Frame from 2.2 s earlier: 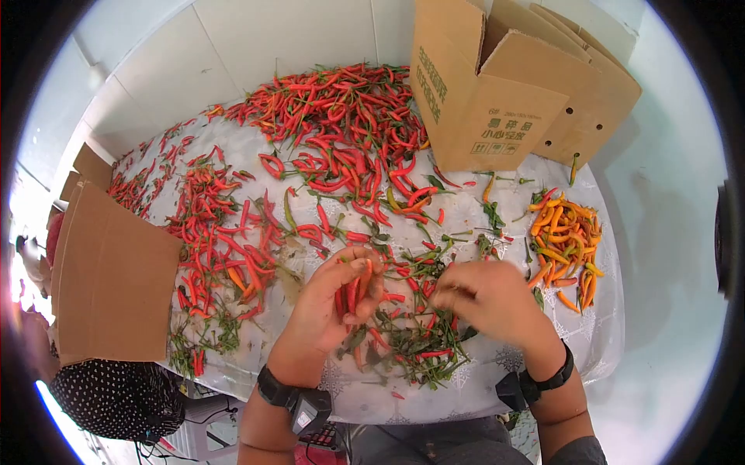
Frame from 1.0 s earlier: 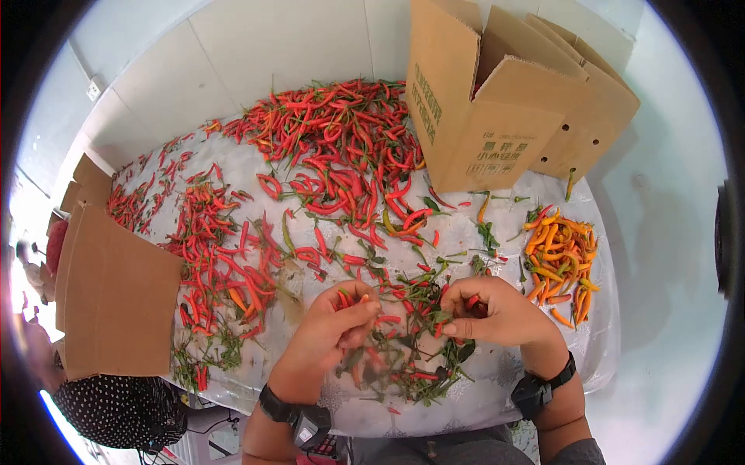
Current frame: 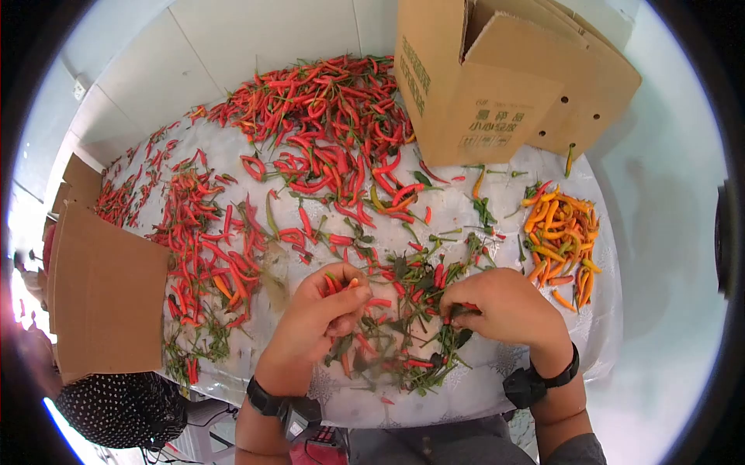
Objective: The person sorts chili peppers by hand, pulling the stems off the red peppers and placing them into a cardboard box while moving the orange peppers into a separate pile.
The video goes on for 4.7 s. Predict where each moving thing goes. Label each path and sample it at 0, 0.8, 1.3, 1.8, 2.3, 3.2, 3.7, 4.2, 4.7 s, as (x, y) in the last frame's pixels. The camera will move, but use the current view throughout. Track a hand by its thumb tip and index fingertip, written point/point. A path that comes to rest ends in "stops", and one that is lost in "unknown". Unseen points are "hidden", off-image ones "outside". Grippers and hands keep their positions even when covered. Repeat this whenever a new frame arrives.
bunch of red chili peppers: (340, 289) (331, 286) (321, 283) (302, 276) (328, 312) (357, 319) (338, 296) (318, 293) (308, 288)
small bunch of red chili peppers: (466, 309) (432, 350) (447, 310) (437, 303) (426, 297) (433, 304) (431, 316) (615, 251) hidden
left hand: (363, 288)/(359, 285) (355, 281)/(355, 276) (343, 279)/(344, 276) (325, 273)/(322, 272) (344, 324)/(319, 318) (401, 334)/(403, 326) (365, 294)/(371, 288) (336, 271)/(346, 278) (321, 269)/(326, 275)
right hand: (460, 324)/(455, 311) (412, 369)/(427, 353) (425, 335)/(430, 330) (364, 350)/(373, 336) (395, 306)/(396, 306) (398, 314)/(403, 318) (400, 333)/(409, 308) (582, 217)/(572, 203) (621, 43)/(615, 72)

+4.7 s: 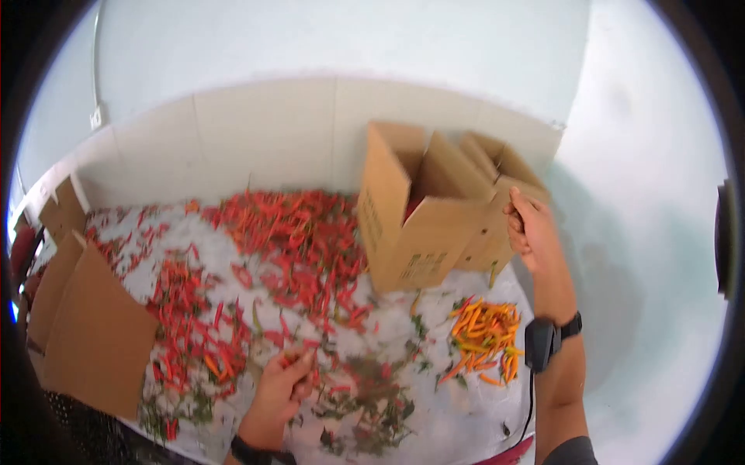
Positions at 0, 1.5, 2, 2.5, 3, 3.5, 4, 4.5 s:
bunch of red chili peppers: (296, 367) (322, 377) (351, 385) (326, 373) (352, 412) (372, 381) (339, 375) (350, 384)
small bunch of red chili peppers: hidden (420, 354) (414, 375) (416, 347) (416, 347) (410, 349) (431, 342) (396, 386)
left hand: (306, 355)/(308, 360) (341, 378)/(342, 373) (353, 388)/(355, 375) (334, 369)/(338, 366) (362, 415)/(359, 406) (381, 380)/(375, 372) (359, 377)/(351, 371) (361, 386)/(352, 378)
right hand: (513, 192)/(507, 214) (411, 361)/(412, 355) (423, 377)/(424, 371) (412, 351)/(419, 346) (409, 358)/(423, 347) (416, 354)/(418, 348) (419, 329)/(419, 340) (407, 389)/(406, 382)

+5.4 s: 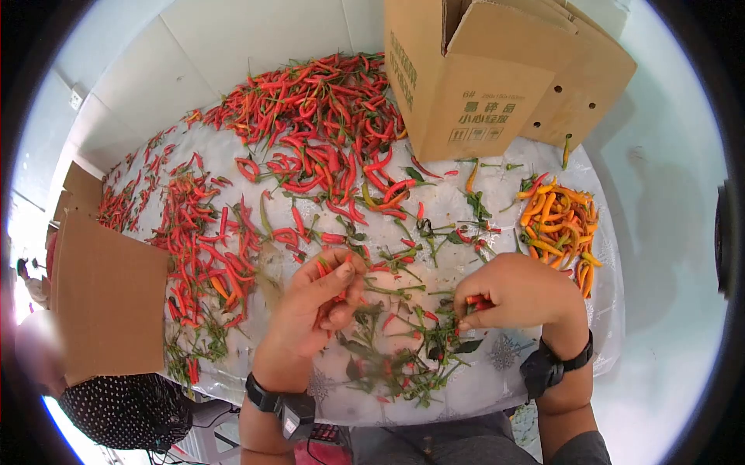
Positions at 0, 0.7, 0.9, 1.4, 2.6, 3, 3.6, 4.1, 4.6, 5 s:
bunch of red chili peppers: (333, 279) (326, 271) (341, 282) (291, 283) (329, 291) (348, 301) (309, 286) (345, 316) (354, 318) (298, 292)
small bunch of red chili peppers: (478, 303) (455, 282) (434, 266) (466, 283) (416, 258) (400, 285) (453, 249) (457, 240) (435, 274) (385, 260)
left hand: (344, 267)/(352, 265) (340, 272)/(325, 266) (355, 285)/(340, 278) (286, 249)/(308, 252) (342, 300)/(333, 291) (360, 313)/(352, 300) (338, 295)/(336, 295) (348, 325)/(340, 310) (352, 327)/(341, 316) (313, 273)/(323, 275)
right hand: (469, 326)/(470, 311) (447, 293)/(449, 282) (418, 271)/(415, 255) (449, 306)/(446, 295) (396, 264)/(399, 261) (406, 292)/(405, 282) (428, 265)/(441, 259) (432, 250)/(427, 253) (423, 254)/(419, 264) (370, 272)/(385, 261)

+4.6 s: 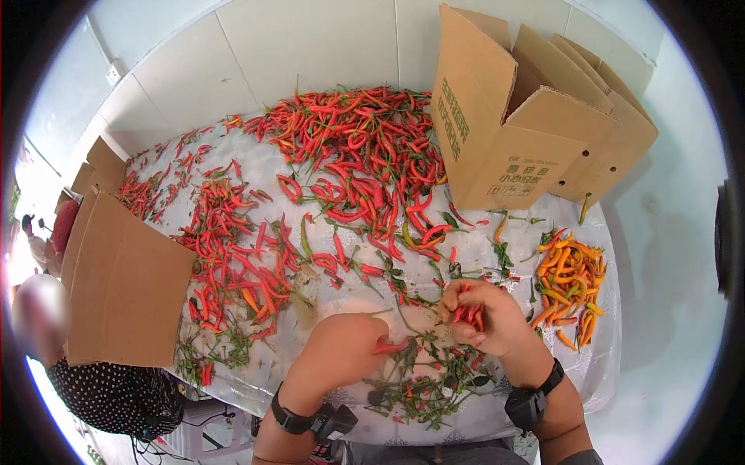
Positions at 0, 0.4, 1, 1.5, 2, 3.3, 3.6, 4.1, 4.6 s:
bunch of red chili peppers: (385, 345) (349, 319) (339, 308) (359, 293) (408, 296) (379, 320) (379, 314) (299, 321) (216, 440)
small bunch of red chili peppers: (469, 315) (421, 297) (401, 287) (460, 284) (504, 286) (406, 298) (387, 310) (302, 322) (218, 441)
left hand: (383, 353)/(373, 342) (366, 304)/(373, 307) (342, 268)/(352, 279) (380, 286)/(376, 294) (409, 303)/(399, 300) (364, 283)/(386, 285) (356, 280)/(379, 278) (280, 288)/(298, 290) (196, 426)/(203, 429)
right hand: (460, 297)/(457, 305) (408, 306)/(420, 297) (403, 296)/(411, 285) (454, 282)/(452, 289) (502, 286)/(497, 288) (391, 275)/(386, 285) (415, 278)/(368, 283) (515, 245)/(507, 241) (457, 276)/(467, 257)

